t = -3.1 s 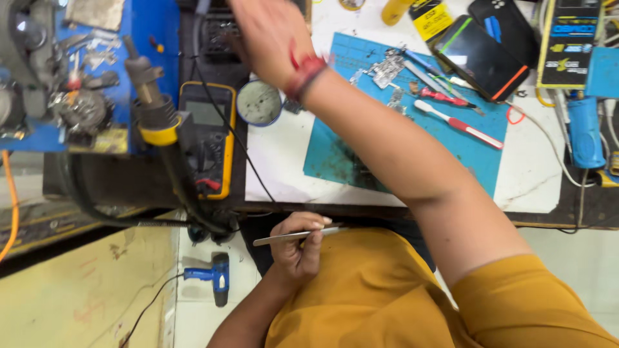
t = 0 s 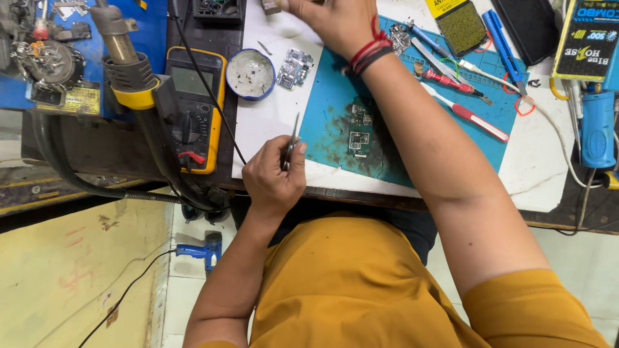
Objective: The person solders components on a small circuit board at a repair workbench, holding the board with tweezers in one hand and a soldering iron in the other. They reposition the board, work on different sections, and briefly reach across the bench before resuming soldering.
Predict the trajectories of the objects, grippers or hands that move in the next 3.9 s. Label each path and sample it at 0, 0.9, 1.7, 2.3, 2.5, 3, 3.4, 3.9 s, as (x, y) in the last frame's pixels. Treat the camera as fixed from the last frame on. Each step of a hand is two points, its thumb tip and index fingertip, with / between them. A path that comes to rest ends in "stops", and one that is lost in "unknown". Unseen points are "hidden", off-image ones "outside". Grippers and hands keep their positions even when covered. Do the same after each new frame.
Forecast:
metal tweezers: (292, 141) hidden (322, 116) (322, 116) (322, 116) (322, 116) (330, 109) (292, 120)
dark blue soldering iron: hidden (311, 45) (432, 131) (417, 145) (407, 152) (402, 155) (411, 152) (413, 156)
left hand: (302, 143)/(294, 141) (251, 202)/(254, 190) (341, 45)/outside (328, 20)/outside (348, 25)/outside (331, 25)/outside (330, 132)/(312, 109) (304, 127)/(301, 121)

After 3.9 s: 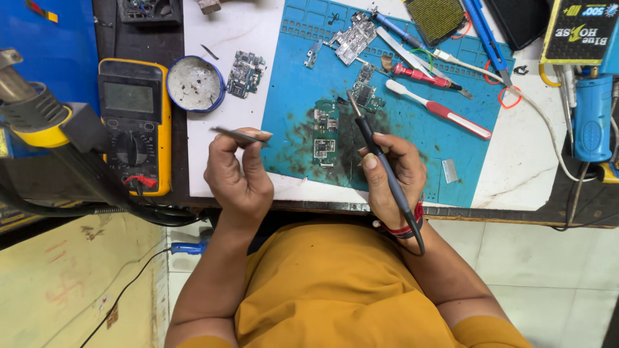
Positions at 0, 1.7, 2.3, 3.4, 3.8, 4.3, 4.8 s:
metal tweezers: (240, 135) hidden (289, 194) (264, 154) (286, 152) stops
dark blue soldering iron: (382, 162) hidden (418, 175) (384, 183) (390, 189) stops
left hand: (259, 139)/(254, 133) (250, 255)/(256, 249) (307, 196)/(312, 200) (297, 152)/(291, 145) (313, 147)/(305, 146) stops
right hand: (368, 157)/(378, 138) (541, 246)/outside (392, 180)/(423, 150) (359, 163)/(366, 155) (359, 165)/(364, 164) stops

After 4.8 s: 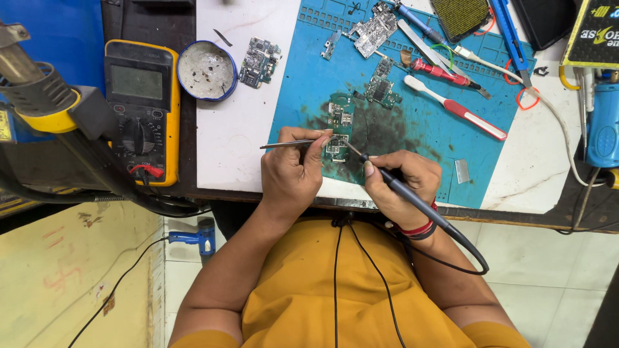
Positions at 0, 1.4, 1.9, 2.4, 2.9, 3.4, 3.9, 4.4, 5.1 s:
metal tweezers: (295, 143) (291, 127) (292, 131) (294, 133) (294, 131) (239, 135) (259, 135) (273, 138) (279, 140)
dark blue soldering iron: (401, 189) (401, 191) (400, 190) (399, 191) (403, 178) (356, 161) (376, 163) (382, 192) (384, 190)
long green circuit board: (339, 129) (340, 129) (340, 128) (340, 129) (339, 129) (330, 146) (341, 135) stops
left hand: (325, 138)/(317, 138) (323, 128)/(315, 128) (324, 130)/(315, 130) (324, 131)/(316, 131) (323, 131)/(316, 130) (258, 129)/(251, 124) (293, 130)/(284, 124) (308, 134)/(300, 132) (312, 135)/(302, 135)
right hand: (369, 163)/(374, 161) (367, 163)/(373, 161) (366, 164)/(372, 161) (366, 164)/(372, 162) (377, 158)/(379, 147) (352, 155)/(330, 120) (345, 149)/(370, 110) (355, 164)/(363, 156) (351, 163)/(358, 159)

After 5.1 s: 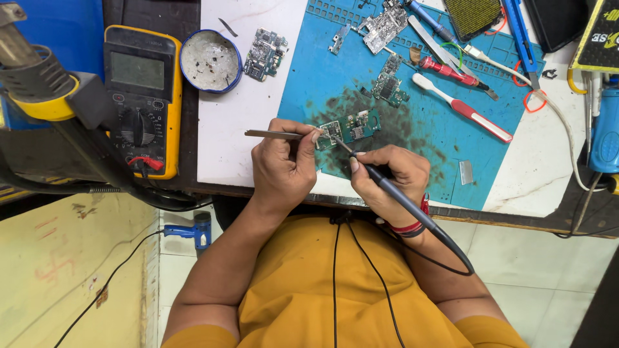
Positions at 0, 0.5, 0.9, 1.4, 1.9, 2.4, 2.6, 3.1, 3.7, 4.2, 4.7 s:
right hand: (356, 160)/(363, 157) (356, 161)/(363, 158) (357, 156)/(368, 144) (352, 158)/(363, 158) stops

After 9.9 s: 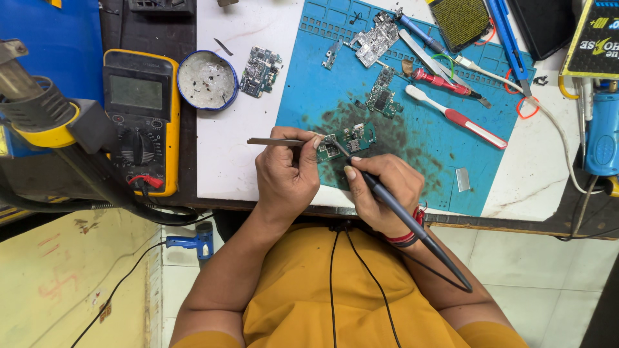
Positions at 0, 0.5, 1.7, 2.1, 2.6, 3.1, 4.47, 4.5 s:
dark blue soldering iron: (387, 197) (385, 197) (377, 186) (387, 199) (385, 199) (384, 200) (389, 188) (390, 189)
long green circuit board: (345, 141) (346, 141) (339, 155) stops
right hand: (349, 166)/(359, 163) (348, 166)/(357, 162) (355, 164)/(373, 149) (357, 172)/(364, 169) (354, 171)/(362, 167) (354, 171)/(361, 167) (357, 166)/(372, 156) (356, 167)/(372, 156)

